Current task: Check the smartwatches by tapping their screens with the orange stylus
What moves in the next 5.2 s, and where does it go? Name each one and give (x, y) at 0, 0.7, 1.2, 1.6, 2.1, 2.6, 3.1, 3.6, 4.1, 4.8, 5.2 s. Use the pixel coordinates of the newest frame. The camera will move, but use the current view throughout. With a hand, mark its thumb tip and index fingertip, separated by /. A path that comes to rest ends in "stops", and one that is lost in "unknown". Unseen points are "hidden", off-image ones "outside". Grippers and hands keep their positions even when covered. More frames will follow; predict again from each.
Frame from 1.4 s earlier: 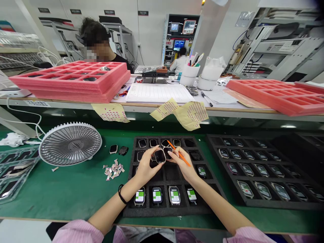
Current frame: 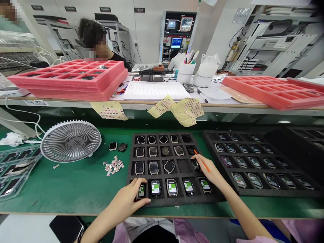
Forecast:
orange stylus: (202, 161) (185, 141) (175, 146) stops
silver smartwatch: (141, 190) (153, 153) stops
black smartwatch: (196, 165) (173, 143) (166, 150) stops
left hand: (146, 196)/(146, 183) (157, 157)/(157, 147) (154, 151)/(156, 148) (155, 153)/(156, 148) (155, 153)/(156, 149) stops
right hand: (197, 156)/(192, 160) (175, 141)/(171, 139) (167, 148)/(164, 145) (167, 151)/(164, 146) (167, 151)/(164, 145) (167, 152)/(164, 146) (168, 150)/(164, 145) (168, 149)/(165, 145) (170, 146)/(166, 145) (166, 154)/(164, 145) (168, 150)/(165, 145)

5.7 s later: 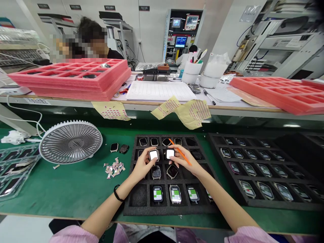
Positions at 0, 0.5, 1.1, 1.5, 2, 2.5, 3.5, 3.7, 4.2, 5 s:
left hand: (158, 158)/(156, 149) (154, 153)/(157, 153) (156, 155)/(157, 149) (156, 155)/(158, 149) (153, 152)/(156, 150) (158, 157)/(156, 146) (158, 157)/(156, 149) (156, 155)/(156, 152) (159, 159)/(158, 151) (154, 153)/(156, 152)

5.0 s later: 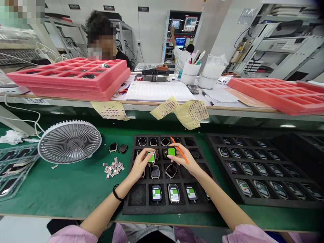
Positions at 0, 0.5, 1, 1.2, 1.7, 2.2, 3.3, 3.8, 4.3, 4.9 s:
orange stylus: (180, 151) (180, 150) (176, 151) (172, 154) (173, 161) (172, 159) (186, 162) (185, 163) (183, 162) (174, 157)
silver smartwatch: (151, 157) (152, 155) (158, 157) (160, 159) (159, 164) (159, 165) (156, 160) (157, 160) stops
black smartwatch: (172, 152) (171, 153) (167, 155) (166, 157) (164, 161) (163, 162) (161, 159) (161, 160) (161, 158) (164, 157)
left hand: (153, 153)/(155, 152) (157, 158)/(155, 147) (160, 161)/(159, 149) (163, 164)/(163, 152) (160, 166)/(164, 154) (161, 167)/(166, 155) (158, 165)/(160, 151) (159, 166)/(161, 152) (158, 165)/(160, 151) (165, 167)/(162, 151)
right hand: (169, 156)/(169, 148) (171, 152)/(170, 147) (169, 149)/(164, 148) (167, 152)/(160, 150) (164, 167)/(157, 156) (163, 168)/(157, 157) (184, 152)/(171, 163) (183, 154)/(170, 166) (181, 153)/(170, 165) (162, 159)/(173, 160)

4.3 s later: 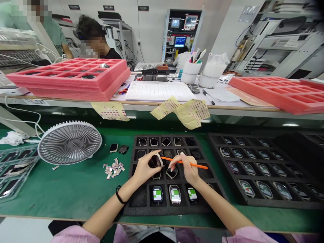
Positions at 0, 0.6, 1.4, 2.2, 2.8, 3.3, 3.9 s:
orange stylus: (184, 163) (175, 158) (178, 155) (226, 177) (197, 180) (186, 179) (185, 177)
silver smartwatch: (157, 160) (160, 161) (157, 157) (186, 160) stops
black smartwatch: (161, 159) (165, 157) (167, 157) (201, 159) stops
dark-cased smartwatch: (157, 194) (157, 194) (157, 194) (157, 194) (157, 194) (157, 194) (164, 181)
silver smartwatch: (175, 194) (175, 194) (175, 194) (175, 194) (175, 194) (175, 194) (176, 179)
black foam tray: (171, 172) (171, 172) (171, 172) (172, 171) (173, 162) stops
left hand: (159, 165)/(161, 151) (165, 168)/(163, 152) (160, 162)/(158, 151) (187, 183)/(187, 164) (165, 197)/(165, 176) (166, 184)/(163, 175) (165, 194)/(168, 176)
right hand: (182, 153)/(171, 166) (163, 160)/(174, 160) (167, 156)/(176, 157) (210, 173)/(219, 181) (188, 180)/(190, 184) (178, 174)/(175, 170) (177, 171)/(172, 172)

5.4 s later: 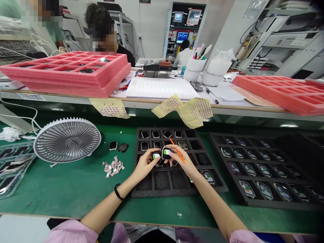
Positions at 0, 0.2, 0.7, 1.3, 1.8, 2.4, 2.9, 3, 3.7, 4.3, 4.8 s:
left hand: (160, 157)/(160, 151) (157, 153)/(160, 149) (157, 154)/(159, 149) (156, 153)/(158, 148) (159, 156)/(158, 148) (156, 154)/(158, 148) (157, 155)/(157, 145) (158, 156)/(156, 145) (158, 154)/(159, 153) (157, 153)/(158, 148) (156, 153)/(158, 149)

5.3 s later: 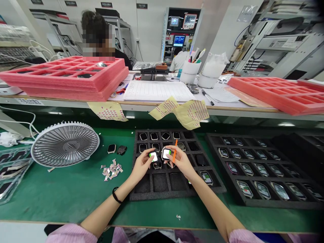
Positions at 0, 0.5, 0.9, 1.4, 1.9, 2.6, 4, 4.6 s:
orange stylus: (175, 152) (175, 153) (175, 153) (175, 152) (176, 151) (177, 150) (177, 152) (170, 156)
dark-cased smartwatch: (153, 157) (153, 158) (152, 157) (153, 158) (154, 154) (152, 156) (156, 158) (159, 162)
left hand: (155, 156)/(155, 150) (157, 158)/(157, 152) (157, 158)/(155, 152) (156, 157)/(156, 151) (157, 159)/(154, 146) (154, 155)/(155, 149) (157, 163)/(158, 148) (158, 165)/(163, 155)
right hand: (166, 155)/(166, 149) (166, 155)/(166, 150) (165, 158)/(166, 151) (167, 153)/(166, 149) (166, 157)/(167, 147) (169, 152)/(169, 150) (169, 151)/(166, 151) (163, 157)/(159, 153)

